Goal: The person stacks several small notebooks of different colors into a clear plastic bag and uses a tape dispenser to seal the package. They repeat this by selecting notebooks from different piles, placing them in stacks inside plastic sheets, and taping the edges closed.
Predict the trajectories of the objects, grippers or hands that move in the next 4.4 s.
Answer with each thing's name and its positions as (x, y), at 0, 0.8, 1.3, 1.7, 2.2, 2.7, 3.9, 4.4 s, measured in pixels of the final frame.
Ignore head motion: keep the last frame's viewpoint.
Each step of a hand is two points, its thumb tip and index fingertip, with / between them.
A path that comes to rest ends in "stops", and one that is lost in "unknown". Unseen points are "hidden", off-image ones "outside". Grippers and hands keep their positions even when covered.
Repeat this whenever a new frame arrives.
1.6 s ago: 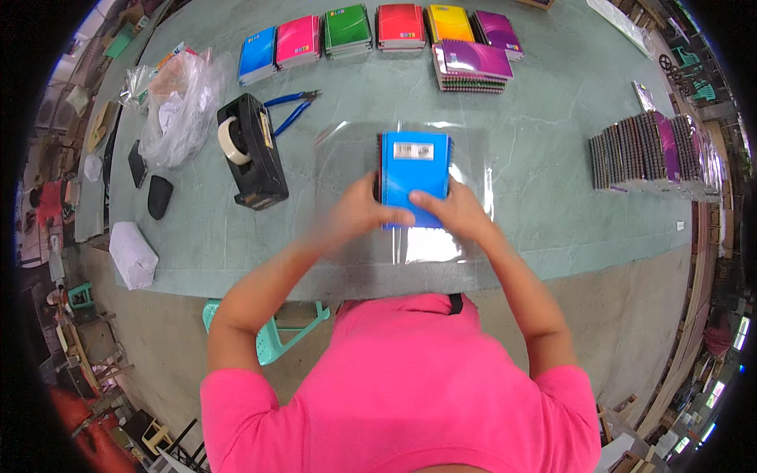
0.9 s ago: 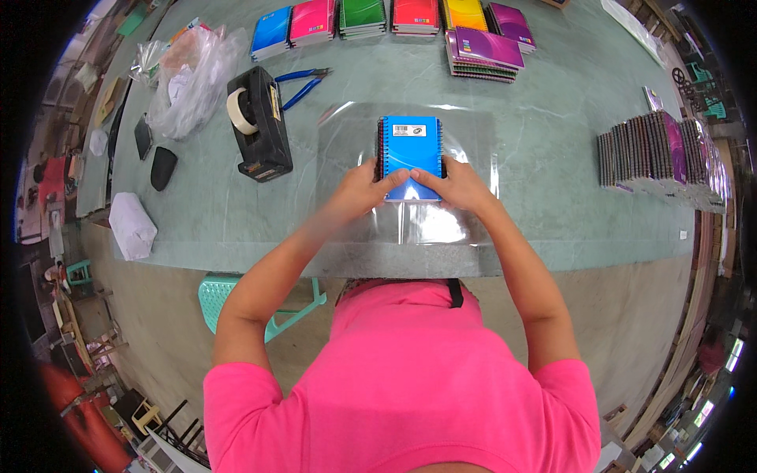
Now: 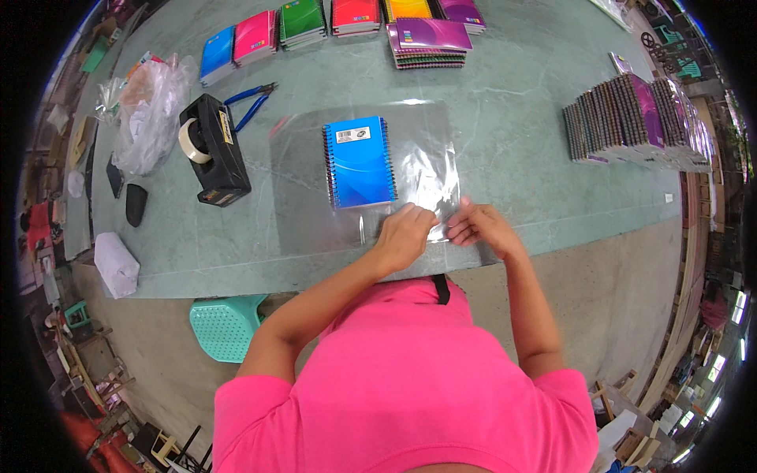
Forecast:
left hand: (432, 225)/(430, 222) (423, 224)/(417, 227) (418, 237)/(412, 233) (346, 138)/(333, 123) (380, 112)/(385, 99) (339, 119)/(346, 97) (332, 183)/(327, 187) (370, 219)/(377, 196)
right hand: (457, 203)/(453, 221) (442, 203)/(439, 224) (428, 166)/(433, 186) (367, 189)/(378, 188) (368, 203)/(364, 171) (367, 201)/(358, 156) (368, 203)/(356, 146) (376, 192)/(350, 168)

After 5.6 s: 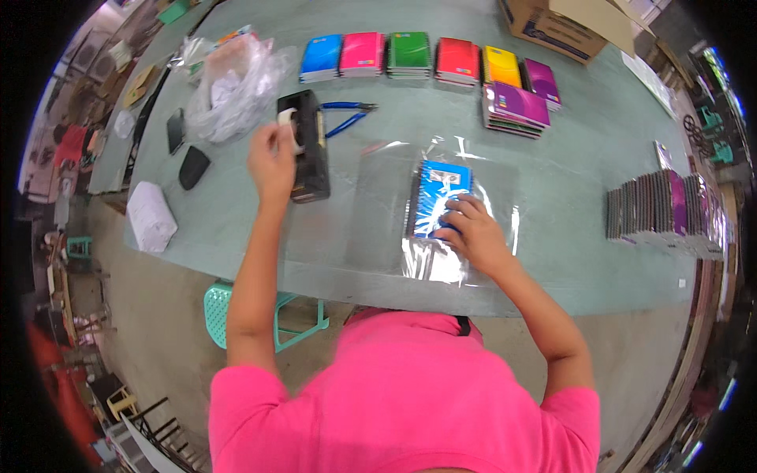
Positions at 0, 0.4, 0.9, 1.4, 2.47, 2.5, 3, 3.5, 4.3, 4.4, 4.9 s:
stack of spiral notebooks with blue and purple covers: (440, 202) (441, 201) (439, 202) (443, 202) (458, 197) (458, 197) (458, 197) (455, 197) (453, 202) stops
clear plastic wrapping sheet: (439, 210) (441, 210) (439, 212) (443, 207) (457, 200) (457, 200) (447, 206) stops
left hand: (300, 135)/(296, 134) (294, 192)/(299, 203) (441, 197)/(426, 190) (437, 214)/(419, 176) (412, 197)/(433, 170) (414, 210)/(435, 188) (401, 233)/(403, 204) (431, 230)/(439, 214) (415, 219)/(428, 183) (408, 232)/(422, 201) (444, 202)/(438, 175)
right hand: (442, 232)/(448, 221) (448, 222)/(451, 200) (440, 224)/(453, 165) (454, 219)/(475, 189) (515, 220)/(514, 192) (504, 229)/(503, 204) (472, 236)/(480, 219) (459, 242)/(461, 221) (476, 238)/(493, 209) (469, 240)/(477, 218) (462, 216)/(477, 182)

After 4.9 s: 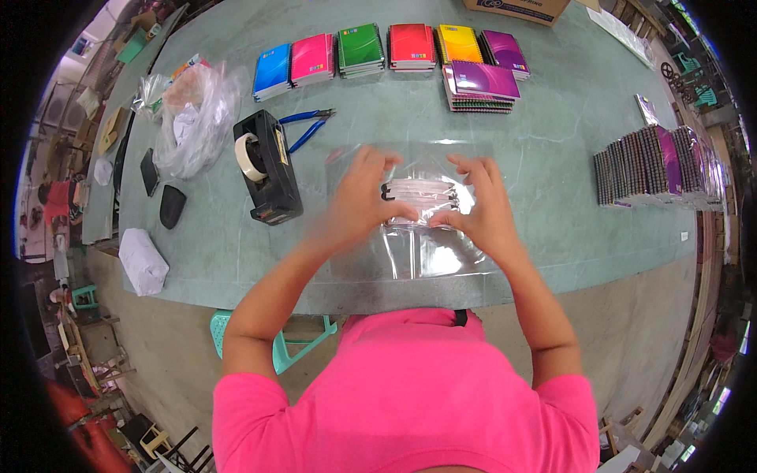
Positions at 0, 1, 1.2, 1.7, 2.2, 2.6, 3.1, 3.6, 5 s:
clear plastic wrapping sheet: (420, 203) (420, 205) (417, 204) (419, 205) (420, 212) (422, 203) (407, 189) (424, 196) (432, 204)
left hand: (413, 203)/(403, 176) (298, 192)/(291, 186) (253, 183)/(262, 196) (259, 223)/(259, 232) (424, 216)/(411, 236) (426, 245)/(411, 255) (405, 227)/(377, 179) (399, 163)/(416, 182) (408, 241)/(414, 224)
right hand: (435, 214)/(445, 176) (445, 235)/(430, 219) (448, 230)/(430, 218) (446, 225)/(430, 214) (441, 235)/(438, 224) (416, 180)/(417, 141) (443, 219)/(442, 153) (466, 165)/(439, 187) (447, 232)/(444, 208)

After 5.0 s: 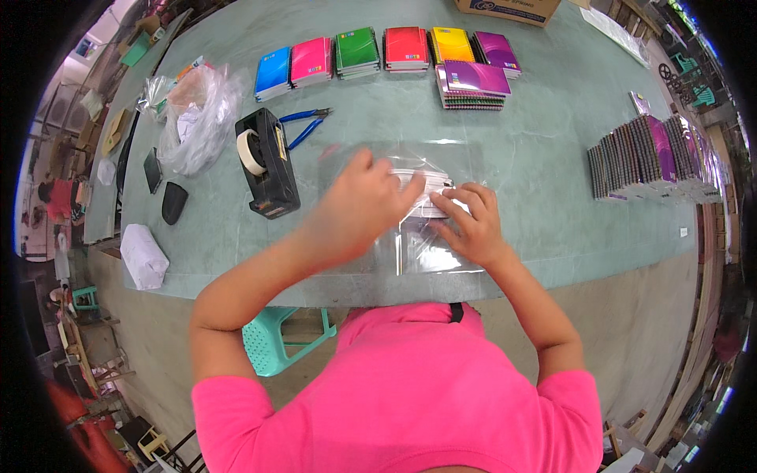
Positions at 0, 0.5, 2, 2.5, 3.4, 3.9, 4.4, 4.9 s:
stack of spiral notebooks with blue and purple covers: (423, 195) (417, 193) (416, 198) (416, 197) (423, 194) (405, 199) (391, 210) (401, 207)
clear plastic wrapping sheet: (423, 193) (417, 183) (418, 191) (416, 195) (423, 191) (405, 199) (391, 210) (401, 207)
left hand: (399, 226)/(404, 210) (408, 150)/(422, 129) (395, 178)/(411, 168) (367, 213)/(376, 184) (415, 203)/(417, 181) (399, 233)/(407, 217) (250, 171)/(256, 182) (288, 212)/(290, 219)
right hand: (439, 222)/(435, 196) (437, 226)/(435, 202) (439, 230)/(422, 214) (440, 227)/(424, 210) (432, 198)/(427, 176) (421, 215)/(399, 192) (423, 217)/(402, 194) (417, 212)/(405, 182)

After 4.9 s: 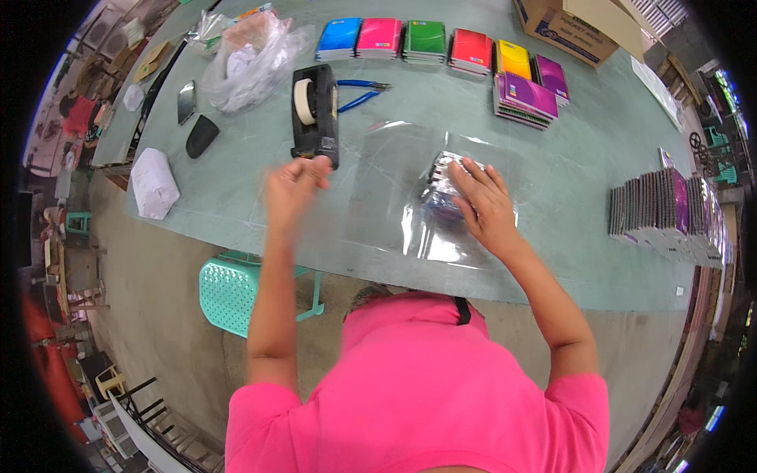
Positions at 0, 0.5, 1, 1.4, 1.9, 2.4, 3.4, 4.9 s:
stack of spiral notebooks with blue and purple covers: (452, 186) (456, 185) (501, 194) (712, 218) (698, 192) (697, 175) stops
clear plastic wrapping sheet: (452, 186) (456, 185) (501, 194) (712, 218) (698, 192) (697, 175) stops
blue spiral notebooks: (338, 35) (338, 35) (338, 35) (338, 35) (338, 35) (333, 42) (452, 122) (456, 144)
pink spiral notebook: (378, 34) (378, 34) (378, 34) (378, 34) (378, 34) (378, 34) (375, 35) (463, 127)
green spiral notebook: (423, 37) (423, 37) (423, 37) (423, 37) (423, 37) (423, 37) (423, 37) (470, 152)
left hand: (327, 167)/(325, 177) (441, 205)/(424, 212) (470, 215)/(484, 165) (691, 203)/(713, 206) (572, 201)/(596, 195) (330, 47)/(310, 46) (366, 51)/(368, 48) (419, 51)/(425, 42)
right hand: (456, 198)/(454, 166) (454, 215)/(458, 163) (508, 170)/(486, 188) (713, 226)/(708, 210) (674, 216)/(696, 221) (661, 198)/(677, 192) (461, 110)/(456, 110) (481, 134)/(470, 131)

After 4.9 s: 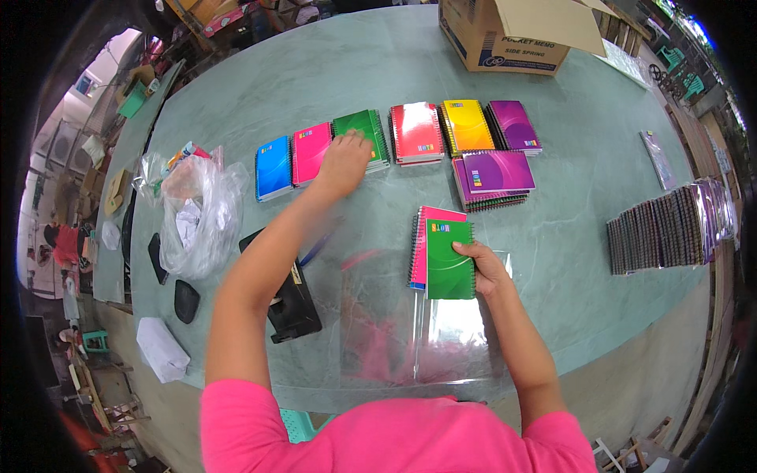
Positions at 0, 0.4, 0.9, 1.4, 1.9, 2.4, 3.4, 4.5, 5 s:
blue spiral notebooks: (433, 258) (436, 257) (451, 268) (482, 289) (504, 292) (532, 285) (536, 271) (565, 260) (546, 257)
pink spiral notebook: (435, 242) (436, 244) (447, 264) (482, 281) (500, 282) (528, 284) (530, 271) (557, 260) (541, 256)
green spiral notebook: (450, 260) (451, 257) (465, 282) (497, 285) (517, 286) (548, 283) (546, 268) (574, 259) (560, 260)
green spiral notebook: (361, 137) (426, 214) (457, 262) (499, 280) (518, 280) (544, 279) (544, 266) (572, 257) (558, 258)
red spiral notebook: (416, 130) (416, 130) (421, 131) (506, 297) (526, 296) (542, 300) (543, 288) (553, 276) (545, 275)
red spiral notebook: hidden hidden hidden (415, 129) (537, 270) (539, 295) (539, 281) (554, 273) (545, 272)
yellow spiral notebook: (466, 125) (466, 125) (466, 125) (466, 125) (466, 125) (461, 127) (573, 211) (584, 280) (565, 286)
purple spiral notebook: (513, 124) (513, 124) (513, 124) (513, 124) (513, 124) (513, 124) (513, 124) (513, 124) (502, 107)
left hand: (364, 156)/(367, 142) (417, 207)/(426, 194) (422, 138)/(424, 127) (424, 154)/(426, 145) (510, 231)/(527, 231) (447, 113)/(438, 102) (560, 227)/(557, 198) (575, 248)/(571, 236) (512, 106)/(494, 100)
right hand: (456, 244)/(444, 239) (465, 230)/(445, 228) (473, 254)/(459, 251) (521, 282)/(503, 272) (542, 273)/(520, 264) (558, 288)/(542, 271) (558, 276)/(547, 260) (597, 274)/(569, 256) (581, 270)/(563, 258)

